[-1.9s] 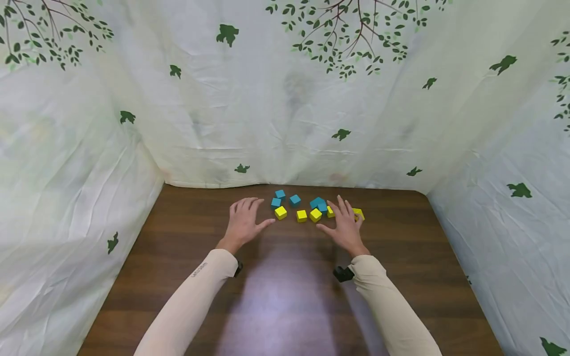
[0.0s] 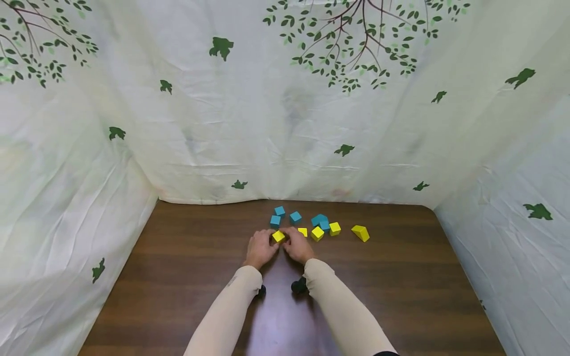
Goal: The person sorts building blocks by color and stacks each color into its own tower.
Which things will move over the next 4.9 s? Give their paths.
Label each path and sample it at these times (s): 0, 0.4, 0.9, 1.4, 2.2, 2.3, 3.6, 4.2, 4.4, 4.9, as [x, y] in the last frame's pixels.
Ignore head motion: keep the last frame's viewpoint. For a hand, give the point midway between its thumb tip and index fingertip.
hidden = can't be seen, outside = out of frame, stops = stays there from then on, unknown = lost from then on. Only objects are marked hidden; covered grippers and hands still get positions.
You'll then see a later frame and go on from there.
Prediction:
yellow cube block: [278, 237] [268, 246] [260, 252] stops
yellow cube block: [303, 231] [303, 231] [303, 231] [303, 231] [302, 234] [301, 234] [281, 249] [271, 251] stops
left hand: [268, 238] [260, 247] [250, 252] stops
right hand: [273, 237] [265, 247] [256, 253] [256, 253] [293, 234] [293, 234] [274, 250] [264, 252] stops

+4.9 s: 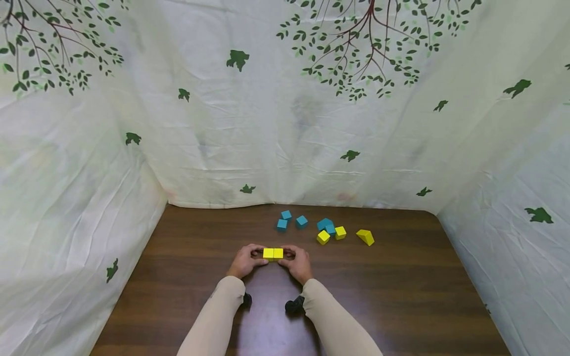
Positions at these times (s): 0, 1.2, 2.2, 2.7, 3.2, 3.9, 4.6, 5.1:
yellow cube block: [323, 237] [323, 237] [317, 238] [301, 243] [285, 242] [268, 248] stops
right hand: [271, 254] [318, 239] [312, 241] [296, 245] [281, 242] [264, 247] [263, 249] [299, 244]

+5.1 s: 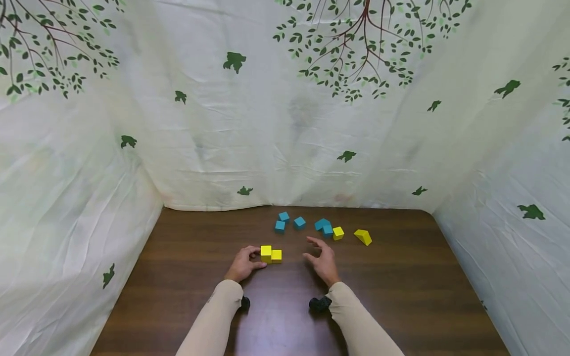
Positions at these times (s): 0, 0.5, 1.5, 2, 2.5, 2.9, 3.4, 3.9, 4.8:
yellow cube block: [338, 233] [338, 233] [338, 235] [333, 243] [314, 250] [296, 253] [282, 249] [278, 251] [276, 251]
right hand: [298, 245] [329, 233] [331, 236] [327, 243] [308, 251] [289, 252] [275, 249] [272, 250] [285, 254]

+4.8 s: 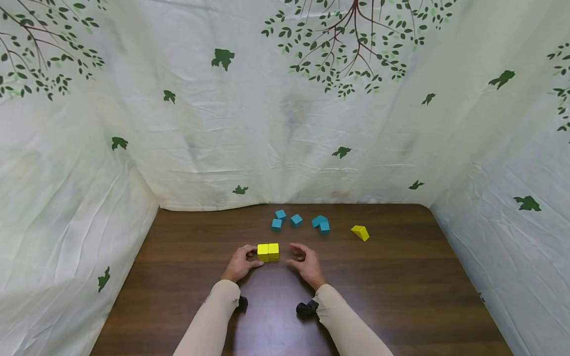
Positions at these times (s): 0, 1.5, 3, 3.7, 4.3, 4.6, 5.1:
yellow triangular block: [361, 232] [360, 232] [336, 242] [292, 239] [271, 244] [267, 246] [267, 247]
right hand: [281, 252] [356, 235] [331, 243] [287, 240] [266, 243] [262, 244] [261, 246]

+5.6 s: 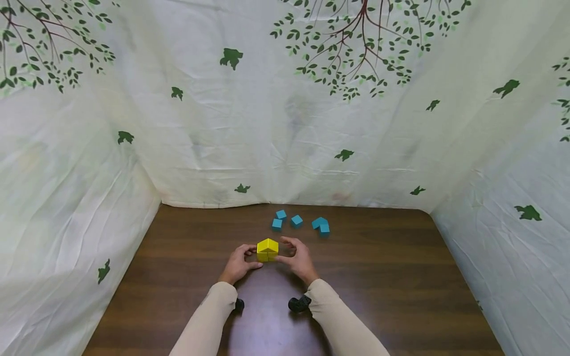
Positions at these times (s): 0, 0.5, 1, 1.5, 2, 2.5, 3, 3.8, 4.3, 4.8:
blue cube block: [324, 228] [324, 228] [324, 228] [324, 228] [325, 230] [322, 238] [306, 251] [304, 255] stops
left hand: [252, 256] [248, 274] [302, 260] [315, 229] [316, 230] [311, 237] [295, 252] [293, 256] stops
right hand: [271, 247] [310, 255] [329, 251] [325, 235] [320, 230] [315, 238] [301, 251] stops

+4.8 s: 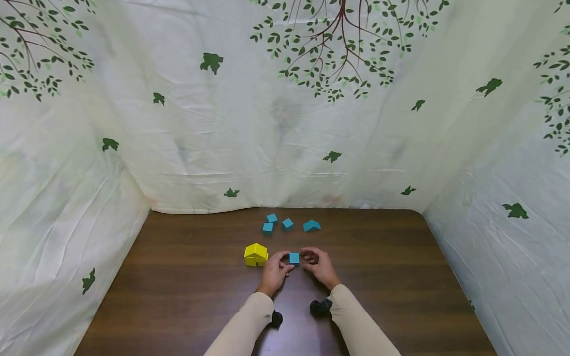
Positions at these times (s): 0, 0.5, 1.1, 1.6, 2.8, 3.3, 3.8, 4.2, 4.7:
blue cube block: [288, 223] [288, 223] [286, 225] [288, 229] [306, 258] stops
right hand: [293, 256] [288, 231] [278, 226] [281, 230] [299, 259] [297, 258] [303, 258] [295, 233] [271, 219]

